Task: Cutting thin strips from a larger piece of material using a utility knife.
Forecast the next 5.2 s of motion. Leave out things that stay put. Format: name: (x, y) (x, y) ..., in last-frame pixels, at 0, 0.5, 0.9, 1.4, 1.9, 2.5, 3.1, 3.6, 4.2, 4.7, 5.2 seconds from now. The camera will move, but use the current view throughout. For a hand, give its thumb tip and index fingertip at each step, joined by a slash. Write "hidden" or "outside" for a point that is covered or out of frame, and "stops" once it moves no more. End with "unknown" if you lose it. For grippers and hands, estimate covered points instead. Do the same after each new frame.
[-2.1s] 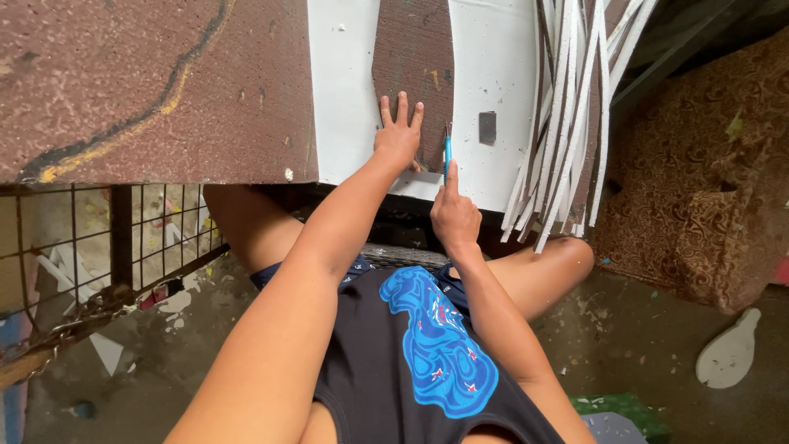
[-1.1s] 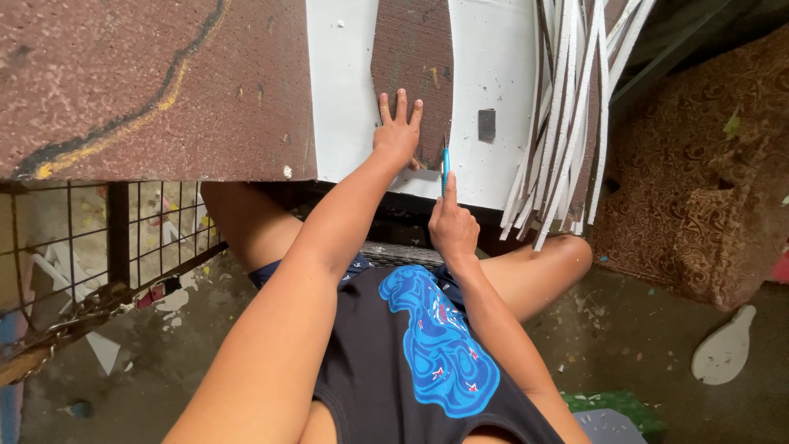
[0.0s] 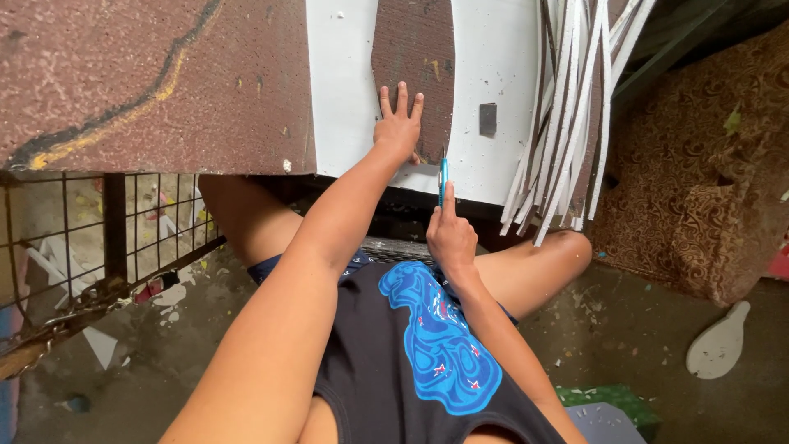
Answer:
blue utility knife: (443, 179) (442, 185) (442, 192) (441, 200) (491, 201) (485, 71) (462, 8) (456, 5) stops
tapered brown foam piece: (414, 52) (414, 52) (414, 52) (414, 52) (413, 48) (412, 40) (409, 23) (410, 26) stops
left hand: (416, 166)/(418, 97) (416, 167)/(417, 97) (418, 160)/(419, 93) (419, 160)/(419, 92) (414, 162)/(417, 97) (408, 142)/(383, 71) stops
right hand: (436, 211)/(448, 181) (435, 216)/(449, 187) (436, 223)/(451, 192) (437, 230)/(450, 199) (482, 231)/(503, 206) (487, 101)/(483, 94) (469, 33)/(463, 32) (464, 30)/(457, 30) stops

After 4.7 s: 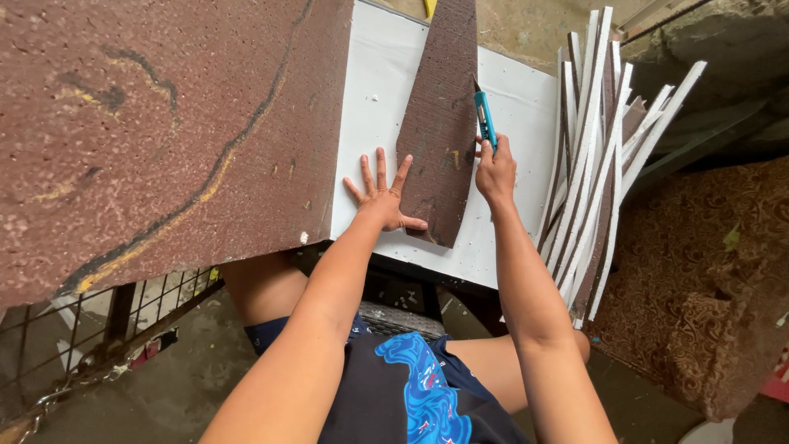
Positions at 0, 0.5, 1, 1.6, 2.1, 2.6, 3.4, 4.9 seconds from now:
blue utility knife: (485, 116) (484, 116) (478, 106) (477, 116) (478, 137) (476, 153) (475, 181) (468, 209)
right hand: (489, 141)/(483, 136) (487, 140)/(482, 134) (483, 139)/(483, 113) (479, 152)/(483, 124) (478, 171)/(482, 144) (474, 187)/(481, 160) (470, 215)/(478, 189) (456, 234)/(470, 209)

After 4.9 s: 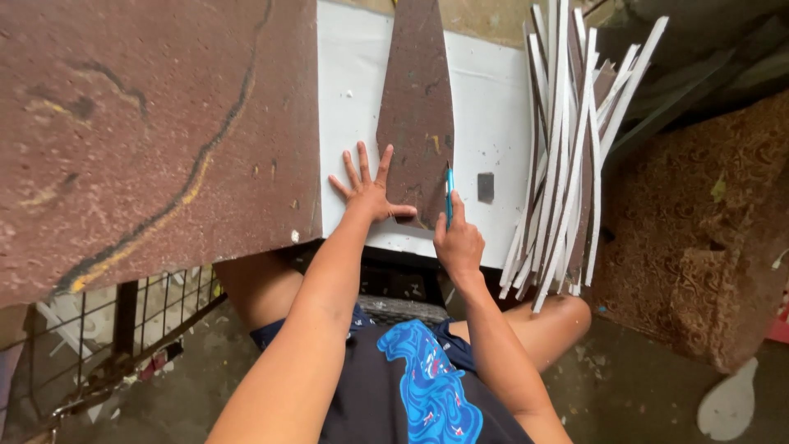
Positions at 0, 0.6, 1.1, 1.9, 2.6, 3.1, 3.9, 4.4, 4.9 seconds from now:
blue utility knife: (449, 192) (450, 193) (450, 197) (450, 202) (450, 223) (448, 240) (444, 264) (479, 213) (463, 149)
left hand: (416, 215)/(388, 147) (415, 219)/(388, 149) (416, 217)/(388, 152) (418, 221)/(412, 163) stops
right hand: (441, 218)/(451, 192) (441, 224)/(452, 196) (443, 226)/(454, 199) (445, 231)/(454, 203) (446, 252)/(455, 225) (443, 268)/(451, 240) (440, 293)/(450, 265) (476, 245)/(484, 214) (466, 176)/(470, 148)

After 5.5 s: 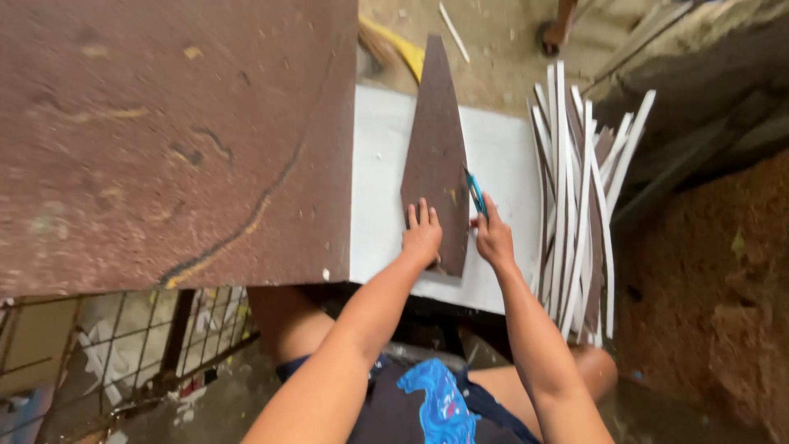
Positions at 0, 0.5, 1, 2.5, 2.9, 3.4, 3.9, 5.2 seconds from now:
blue utility knife: (476, 194) (479, 196) (479, 190) (468, 214) (467, 247) (463, 283) (511, 288) (483, 279)
tapered brown foam piece: (435, 166) (436, 168) (437, 164) (436, 165) (437, 170) (436, 175) (435, 170) (432, 230)
left hand: (437, 261)/(431, 210) (436, 262)/(430, 212) (436, 259)/(431, 211) (436, 259)/(430, 210) (435, 259)/(430, 211) (436, 260)/(430, 210) (439, 244)/(432, 210) (411, 279)/(406, 238)
right hand: (480, 216)/(483, 194) (485, 216)/(488, 194) (485, 209)/(487, 189) (469, 238)/(471, 219) (467, 271)/(472, 252) (461, 306)/(467, 285) (506, 312)/(516, 285) (481, 302)/(484, 291)

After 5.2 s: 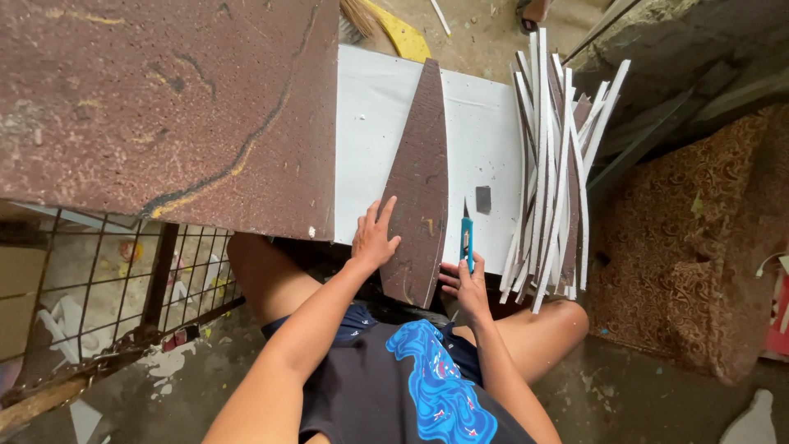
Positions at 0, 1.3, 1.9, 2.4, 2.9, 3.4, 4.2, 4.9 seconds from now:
blue utility knife: (467, 239) (466, 151) (445, 81) (443, 80) (443, 81) (441, 81) (439, 85) (439, 98)
left hand: (397, 240)/(393, 199) (421, 213)/(417, 183) stops
right hand: (466, 261)/(468, 251) (466, 172)/(467, 163) (446, 98)/(447, 91) (444, 98)/(446, 91) (445, 99)/(447, 91) (440, 101)/(447, 83) (442, 108)/(443, 89) (441, 117)/(444, 99)

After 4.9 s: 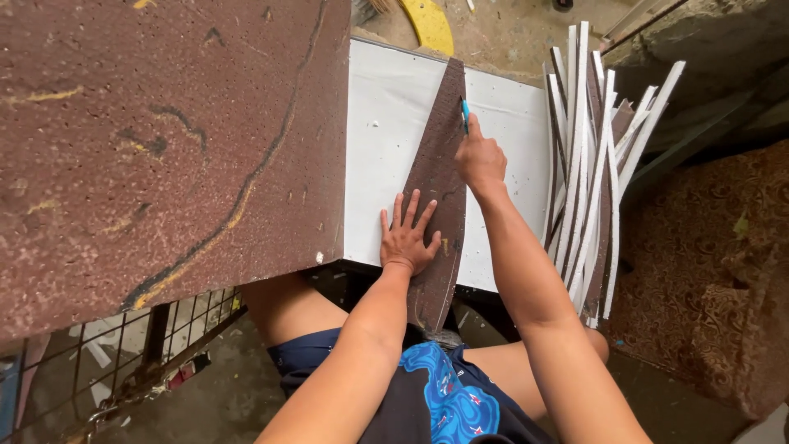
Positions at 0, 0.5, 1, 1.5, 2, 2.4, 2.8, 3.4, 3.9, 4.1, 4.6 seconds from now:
blue utility knife: (465, 116) (466, 124) (467, 139) (467, 156) (467, 170) (469, 185) (469, 202) (469, 235) (479, 250) (487, 179) (471, 93)
right hand: (467, 139)/(470, 117) (468, 148)/(471, 126) (467, 164)/(470, 143) (468, 181)/(472, 159) (468, 195)/(472, 172) (468, 208)/(473, 185) (466, 228)/(471, 204) (467, 259)/(473, 235) (478, 274)/(482, 248) (485, 205)/(493, 183) (472, 114)/(476, 101)

